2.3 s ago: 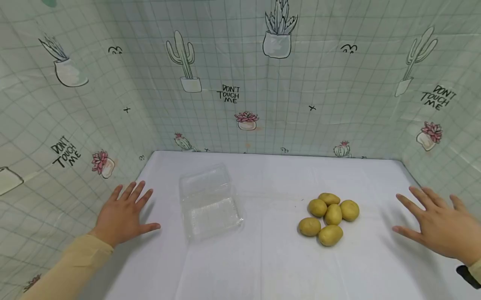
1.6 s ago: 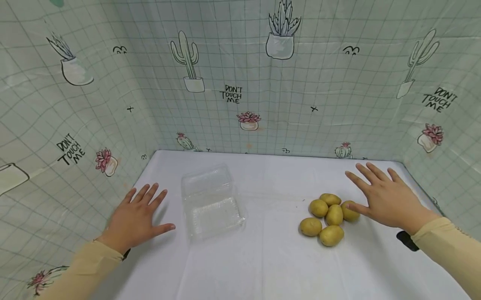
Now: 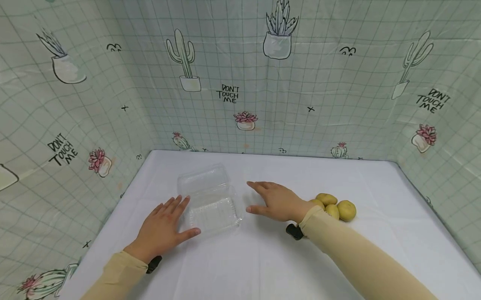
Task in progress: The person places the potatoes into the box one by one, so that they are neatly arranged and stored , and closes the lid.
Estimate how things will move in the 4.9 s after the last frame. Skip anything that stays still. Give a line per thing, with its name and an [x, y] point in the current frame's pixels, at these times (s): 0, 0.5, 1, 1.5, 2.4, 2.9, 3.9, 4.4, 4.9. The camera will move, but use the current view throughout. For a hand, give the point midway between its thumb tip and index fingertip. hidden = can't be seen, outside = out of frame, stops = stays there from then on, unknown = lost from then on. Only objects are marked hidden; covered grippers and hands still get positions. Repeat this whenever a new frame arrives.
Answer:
clear plastic clamshell box: [208, 202] [208, 202] [208, 201] [208, 202] [229, 203] [249, 204] [257, 207] stops
right hand: [250, 194] [239, 201] [236, 204] [235, 205] [257, 209] unknown

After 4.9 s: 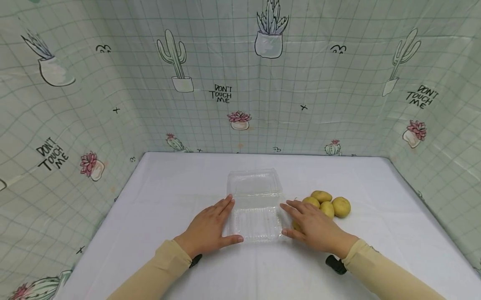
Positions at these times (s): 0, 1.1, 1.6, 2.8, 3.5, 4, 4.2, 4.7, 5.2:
right hand: [283, 216] [292, 212] [332, 194] [338, 204] [339, 204] [339, 204] [340, 204] [343, 202] [343, 197]

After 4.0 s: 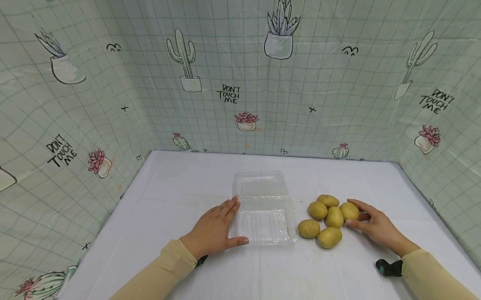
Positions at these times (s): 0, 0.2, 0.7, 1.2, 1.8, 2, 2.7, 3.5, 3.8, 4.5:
round yellow potato: [349, 212] [350, 213] [354, 211] [353, 205] [323, 195] [307, 197] [260, 218] [256, 221] [249, 220] [247, 218]
right hand: [346, 209] [347, 209] [351, 207] [350, 202] [321, 194] [305, 196] [259, 216] [257, 218] [251, 216] [249, 215]

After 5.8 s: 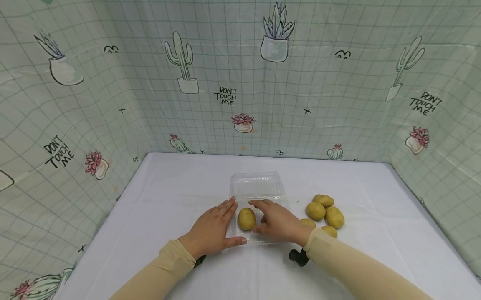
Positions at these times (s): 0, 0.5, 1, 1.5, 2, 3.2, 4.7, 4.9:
oblong yellow potato: [329, 231] [329, 231] [329, 231] [329, 231] [322, 234] stops
right hand: [253, 215] [284, 205] [321, 215] [325, 233] [320, 233] [319, 232] [323, 235] [322, 235]

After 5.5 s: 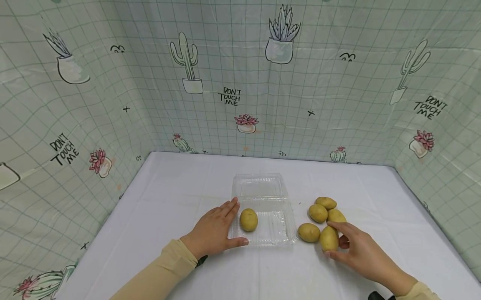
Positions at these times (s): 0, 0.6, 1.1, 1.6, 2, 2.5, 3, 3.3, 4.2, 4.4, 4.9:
oblong yellow potato: [329, 239] [326, 230] [311, 218] [290, 212] [273, 212] [267, 218] [264, 221] stops
right hand: [326, 237] [324, 227] [309, 217] [289, 211] [274, 212] [266, 215] stops

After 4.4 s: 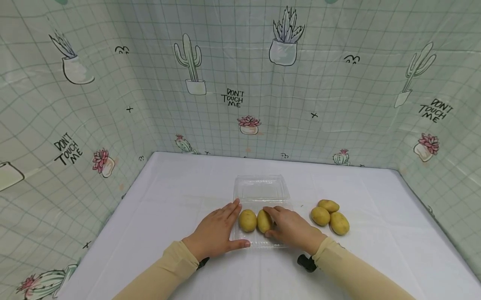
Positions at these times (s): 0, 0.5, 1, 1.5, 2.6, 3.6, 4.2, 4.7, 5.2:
right hand: [267, 221] [267, 220] [269, 219] [283, 214] [314, 233] [309, 233] stops

